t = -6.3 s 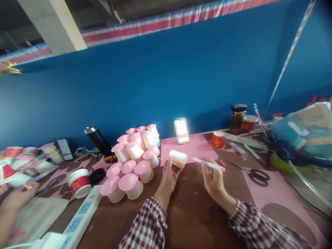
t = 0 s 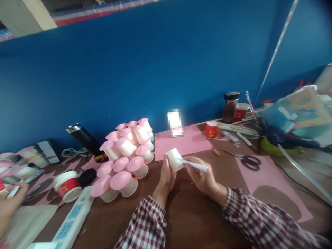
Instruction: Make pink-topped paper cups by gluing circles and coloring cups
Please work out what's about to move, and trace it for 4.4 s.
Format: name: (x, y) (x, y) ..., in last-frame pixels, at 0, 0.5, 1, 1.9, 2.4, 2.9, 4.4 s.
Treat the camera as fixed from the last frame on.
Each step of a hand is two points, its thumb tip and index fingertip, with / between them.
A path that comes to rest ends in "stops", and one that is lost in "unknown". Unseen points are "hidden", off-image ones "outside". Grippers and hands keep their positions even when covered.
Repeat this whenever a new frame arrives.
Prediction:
white marker with pink end: (193, 165) (193, 164) (194, 163) (195, 162) (194, 162) (195, 161) (198, 158)
right hand: (187, 165)/(184, 160) (186, 165)/(183, 160) (187, 163)/(184, 158) (187, 161)/(183, 157) (187, 162)/(183, 158) (187, 160)/(183, 156) (190, 157)/(186, 154)

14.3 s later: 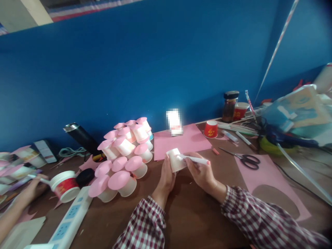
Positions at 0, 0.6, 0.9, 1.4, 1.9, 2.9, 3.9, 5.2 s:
left hand: (167, 154)/(179, 154) (167, 154)/(179, 154) (166, 154)/(179, 154) (168, 154)/(179, 154) (169, 154)/(177, 153) (179, 158)/(176, 149) (179, 158)/(177, 151) (176, 157)/(175, 150)

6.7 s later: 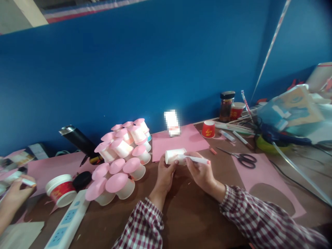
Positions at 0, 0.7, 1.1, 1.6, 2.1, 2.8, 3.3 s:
left hand: (178, 160)/(171, 151) (178, 160)/(171, 152) (178, 160)/(171, 152) (178, 160)/(172, 151) (175, 158)/(172, 152) (174, 157)/(176, 154) (174, 157)/(177, 154)

